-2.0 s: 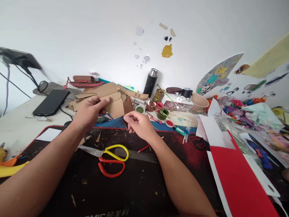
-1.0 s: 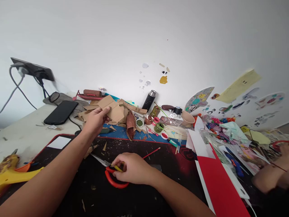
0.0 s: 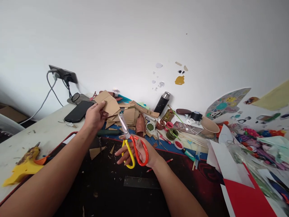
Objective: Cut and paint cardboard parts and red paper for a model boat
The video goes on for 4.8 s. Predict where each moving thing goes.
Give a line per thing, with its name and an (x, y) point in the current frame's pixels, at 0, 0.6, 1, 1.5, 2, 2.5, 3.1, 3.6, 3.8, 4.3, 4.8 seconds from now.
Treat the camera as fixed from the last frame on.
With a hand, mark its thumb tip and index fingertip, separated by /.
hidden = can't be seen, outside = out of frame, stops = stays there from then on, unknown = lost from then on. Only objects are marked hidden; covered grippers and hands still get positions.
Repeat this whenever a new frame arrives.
scissors with red and yellow handles: (129, 140) (126, 147) (126, 146) (126, 145) (127, 146) (127, 145) (127, 145) (128, 145) (127, 146) (129, 147) (130, 147)
flat tapered cardboard piece: (107, 103) (115, 107) (115, 108) (118, 110) (119, 111) (119, 111) (120, 112) (120, 112) (120, 112) (123, 114) (124, 115)
left hand: (109, 102)/(103, 105) (115, 105)/(114, 106) (116, 107)/(115, 107) (119, 109)/(119, 108) (120, 109)/(120, 109) (120, 110)/(120, 110) (121, 110)/(120, 111) (122, 110)/(121, 110) (122, 110)/(121, 110) (125, 112)/(123, 114) (125, 114)/(124, 113)
right hand: (137, 138)/(119, 139) (114, 156)/(117, 146) (116, 154)/(117, 144) (118, 152)/(117, 145) (117, 152)/(119, 145) (118, 147)/(121, 147) (119, 148)/(121, 149) (119, 150)/(120, 146) (118, 150)/(118, 146) (118, 151)/(119, 147) (119, 147)/(126, 152)

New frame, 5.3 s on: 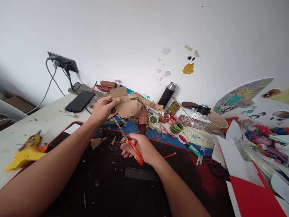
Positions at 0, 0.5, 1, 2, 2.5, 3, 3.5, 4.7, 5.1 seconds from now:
scissors with red and yellow handles: (128, 142) (128, 142) (129, 140) (133, 138) (133, 138) (133, 139) (133, 139) (129, 142) (129, 141)
flat tapered cardboard piece: (121, 101) (120, 101) (121, 102) (125, 106) (127, 107) (126, 107) (127, 109) (122, 106) (122, 106)
left hand: (122, 99)/(121, 101) (121, 99)/(120, 100) (122, 100)/(121, 101) (127, 103)/(125, 106) (129, 105)/(127, 108) (129, 106)/(127, 107) (128, 106)/(127, 106) (123, 103)/(123, 103) (125, 104)/(122, 105)
right hand: (116, 147)/(120, 145) (117, 149)/(118, 142) (118, 145)/(121, 141) (121, 137)/(126, 140) (123, 136)/(129, 143) (122, 139)/(133, 144) (122, 140)/(134, 145) (118, 150)/(122, 143) (118, 148)/(120, 143)

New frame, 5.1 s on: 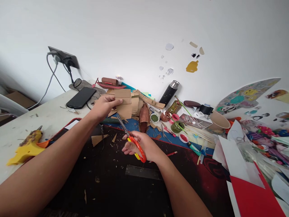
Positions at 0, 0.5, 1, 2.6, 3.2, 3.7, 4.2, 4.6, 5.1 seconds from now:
scissors with red and yellow handles: (131, 139) (132, 138) (132, 135) (129, 141) (128, 142) (123, 147) (118, 154) (117, 160) (117, 160)
flat tapered cardboard piece: (124, 104) (125, 105) (127, 106) (121, 100) (119, 98) (114, 95) (124, 105) (133, 113) (142, 122)
left hand: (126, 101)/(124, 103) (128, 102)/(127, 102) (130, 105)/(128, 106) (123, 99)/(121, 100) (121, 96)/(119, 98) (117, 93)/(113, 94) unknown
right hand: (120, 146)/(121, 141) (122, 142)/(122, 139) (124, 135)/(123, 137) (118, 143)/(123, 147) (125, 151)/(116, 139) (112, 155)/(120, 147) (117, 162)/(116, 151) (142, 122)/(140, 122) (145, 120)/(147, 127)

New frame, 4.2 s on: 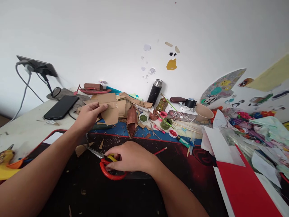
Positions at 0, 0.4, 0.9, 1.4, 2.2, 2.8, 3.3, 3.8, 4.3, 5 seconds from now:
scissors with red and yellow handles: (105, 160) (105, 166) stops
flat tapered cardboard piece: (108, 109) (117, 116) (127, 124) (139, 113) (133, 118) (134, 118) (133, 117) (133, 118) (132, 118) (133, 120)
brown model boat with canopy: (132, 120) (132, 120) (133, 124) (134, 128) (133, 129) (133, 128) stops
right hand: (104, 169)/(103, 157) (125, 123)/(126, 124) (130, 121)/(134, 127) (143, 113)/(144, 120) (140, 118)/(142, 126) (140, 118)/(141, 126) (134, 123)/(138, 124) stops

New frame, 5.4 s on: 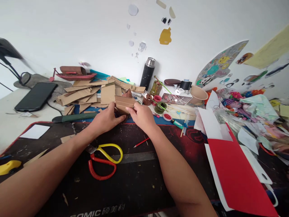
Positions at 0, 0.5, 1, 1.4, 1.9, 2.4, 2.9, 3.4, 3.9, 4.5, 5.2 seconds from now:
flat tapered cardboard piece: (124, 105) (123, 104) (131, 97) (133, 95) (129, 99) (128, 103) (130, 102) (128, 107) (122, 114) (127, 107) (126, 103)
brown model boat with canopy: (126, 112) (127, 107) (122, 111) (121, 107) (118, 106) (120, 105) (122, 98) (118, 93) (118, 90) (120, 94) (118, 108)
left hand: (124, 116)/(118, 110) (120, 113)/(116, 109) (117, 111)/(116, 104) (120, 109)/(122, 102) (120, 109)/(119, 99) (116, 108)/(114, 98) (116, 110)/(111, 96) (113, 105)/(106, 92) (113, 104)/(105, 91) (115, 107)/(108, 93) (117, 109)/(116, 101)
right hand: (127, 107)/(130, 108) (124, 108)/(127, 110) (128, 101)/(131, 105) (129, 99)/(133, 107) (128, 105)/(130, 108) (125, 107)/(130, 118) (125, 105)/(130, 122) (123, 109)/(124, 111) (122, 118)/(121, 115) (125, 108)/(125, 109) (123, 107)/(126, 115)

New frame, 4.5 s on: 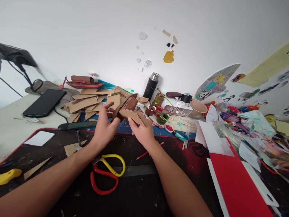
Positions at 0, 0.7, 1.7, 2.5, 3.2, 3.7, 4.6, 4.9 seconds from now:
flat tapered cardboard piece: (132, 117) (131, 113) (116, 107) (119, 107) (119, 108) (118, 106) (115, 106) (112, 104)
brown model boat with canopy: (126, 105) (123, 118) (129, 113) (132, 114) (132, 114) (132, 114) (133, 111) (133, 111)
left hand: (121, 117)/(115, 104) (122, 119)/(121, 111) (123, 121)/(122, 115) (129, 118)/(125, 116) (130, 119)/(125, 117) (126, 119)/(122, 117) (126, 118)/(124, 114) (126, 119)/(124, 114)

